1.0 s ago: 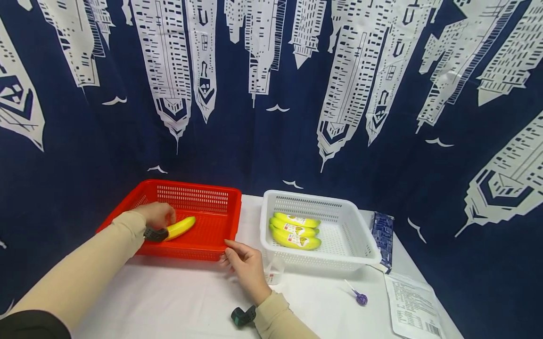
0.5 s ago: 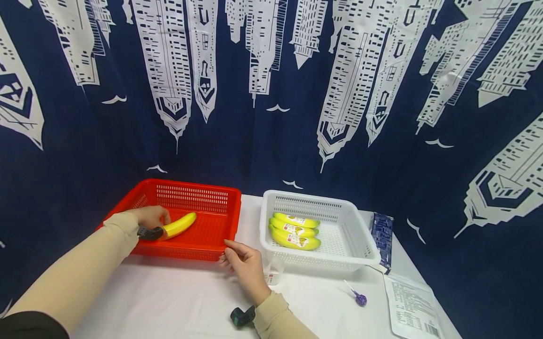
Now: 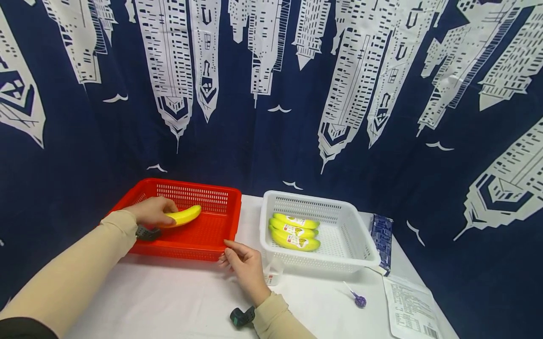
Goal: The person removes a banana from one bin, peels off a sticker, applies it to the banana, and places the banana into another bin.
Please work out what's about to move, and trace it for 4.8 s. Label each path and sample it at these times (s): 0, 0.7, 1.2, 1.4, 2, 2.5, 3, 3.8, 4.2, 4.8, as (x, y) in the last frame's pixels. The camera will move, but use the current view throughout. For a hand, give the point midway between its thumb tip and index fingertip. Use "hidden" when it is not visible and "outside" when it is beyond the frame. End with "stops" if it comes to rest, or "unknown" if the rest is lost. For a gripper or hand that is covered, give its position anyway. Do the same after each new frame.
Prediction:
yellow banana: (181, 218) (223, 230) (242, 270) (246, 282) (239, 303) stops
printed fruit sticker: (271, 278) (271, 278) (271, 278) (271, 278) (271, 278) (261, 277) (250, 274) (241, 281) stops
white sticker backing strip: (274, 271) (274, 271) (274, 271) (274, 271) (274, 271) (258, 271) (250, 270) (241, 281) (237, 284) (236, 285)
left hand: (182, 221) (224, 234) (234, 275) (239, 285) (235, 302) (237, 298) (245, 277) (250, 281) (247, 281) (245, 278)
right hand: (231, 246) (230, 247) (264, 250) (279, 262) (275, 294) (276, 274) (265, 277) (251, 281) stops

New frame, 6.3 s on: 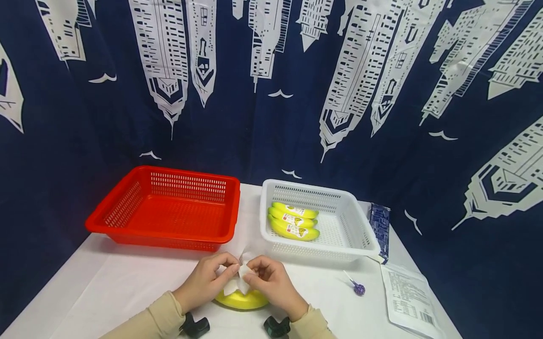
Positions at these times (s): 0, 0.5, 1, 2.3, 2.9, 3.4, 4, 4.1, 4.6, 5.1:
white sticker backing strip: (239, 280) (240, 283) (238, 282) (240, 288) (250, 284) (253, 282) (258, 279) (260, 277) (262, 277) (265, 277)
right hand: (250, 275) (249, 277) (249, 277) (253, 278) (260, 277) (265, 277) (272, 276) (273, 275) (279, 275) (282, 274)

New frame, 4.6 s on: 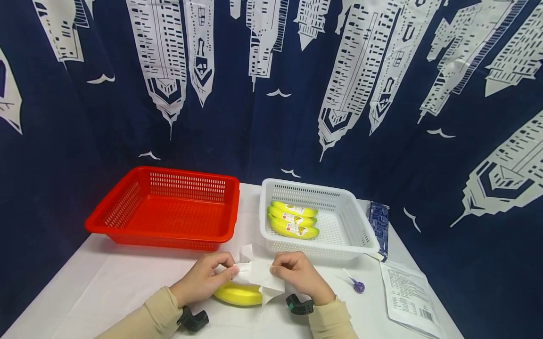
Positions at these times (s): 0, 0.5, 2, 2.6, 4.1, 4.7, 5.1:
printed fruit sticker: (242, 272) (242, 272) (238, 274) (226, 269) (246, 281) (244, 281) (241, 285)
white sticker backing strip: (262, 276) (264, 276) (264, 274) (269, 262) (261, 256) stops
left hand: (241, 274) (240, 274) (234, 279) (232, 270) (243, 286) (242, 274) (240, 281)
right hand: (278, 273) (281, 273) (281, 271) (284, 263) (251, 278) (255, 276) (251, 282)

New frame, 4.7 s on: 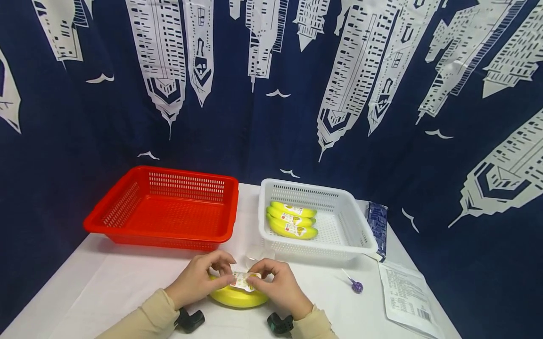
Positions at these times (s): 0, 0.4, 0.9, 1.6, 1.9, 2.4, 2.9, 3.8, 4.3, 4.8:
yellow banana: (239, 298) (239, 298) (239, 298) (238, 296) (238, 294) (238, 293) (238, 294) (238, 291) (239, 286) (241, 285)
printed fruit sticker: (243, 282) (240, 285) (236, 295) (237, 292) (237, 290) (236, 290) (236, 292) (238, 288) (244, 283) (245, 282)
left hand: (241, 274) (239, 281) (237, 287) (236, 290) (236, 289) (238, 285) (242, 293) (238, 289) (244, 283) (244, 281)
right hand: (254, 276) (250, 282) (251, 290) (250, 294) (248, 293) (248, 286) (248, 286) (247, 291) (250, 286) (253, 281)

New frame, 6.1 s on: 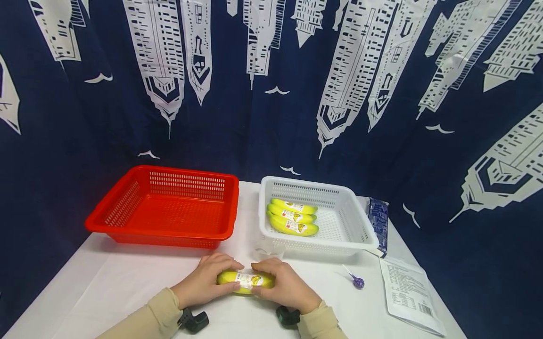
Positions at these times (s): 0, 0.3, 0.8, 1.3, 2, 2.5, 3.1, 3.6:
yellow banana: (245, 282) (246, 282) (244, 281) (246, 282) (270, 286) (283, 283) (291, 220) (290, 231)
printed fruit sticker: (249, 281) (248, 280) (248, 278) (250, 279) (277, 284) (291, 280) (299, 217) hidden
left hand: (248, 278) (247, 274) (245, 272) (247, 263) (266, 238) (270, 232) stops
right hand: (257, 279) (260, 271) (257, 275) (260, 282) (284, 287) (300, 282) (310, 220) (308, 235)

